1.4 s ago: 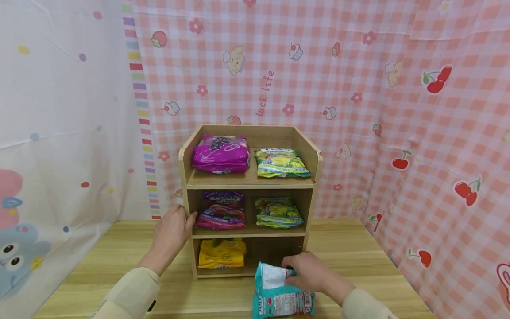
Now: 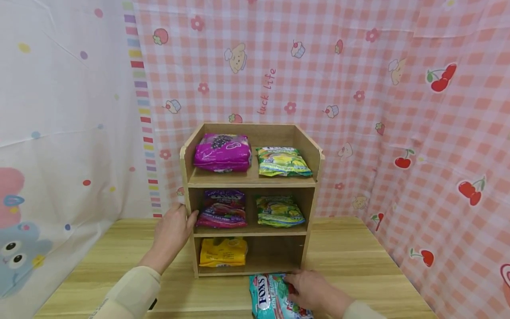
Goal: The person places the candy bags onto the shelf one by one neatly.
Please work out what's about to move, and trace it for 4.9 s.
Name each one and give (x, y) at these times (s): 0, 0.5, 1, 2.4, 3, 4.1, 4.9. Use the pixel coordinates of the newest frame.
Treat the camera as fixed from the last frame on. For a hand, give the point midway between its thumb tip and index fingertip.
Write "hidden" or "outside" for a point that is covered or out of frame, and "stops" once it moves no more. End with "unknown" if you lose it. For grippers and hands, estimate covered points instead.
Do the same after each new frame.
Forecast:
teal Fox's candy bag: (279, 299) (273, 303) (269, 303) (269, 301) (273, 280) hidden (275, 267)
right hand: (283, 282) (280, 286) (283, 296) (284, 295) (285, 274) unknown

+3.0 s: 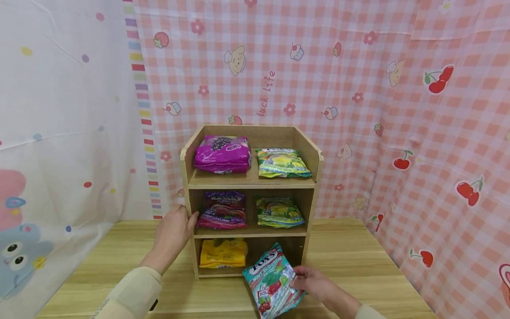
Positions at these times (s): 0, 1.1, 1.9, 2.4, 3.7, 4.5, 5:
teal Fox's candy bag: (273, 281) hidden (275, 267) (275, 266) (274, 256) (274, 253) (273, 252)

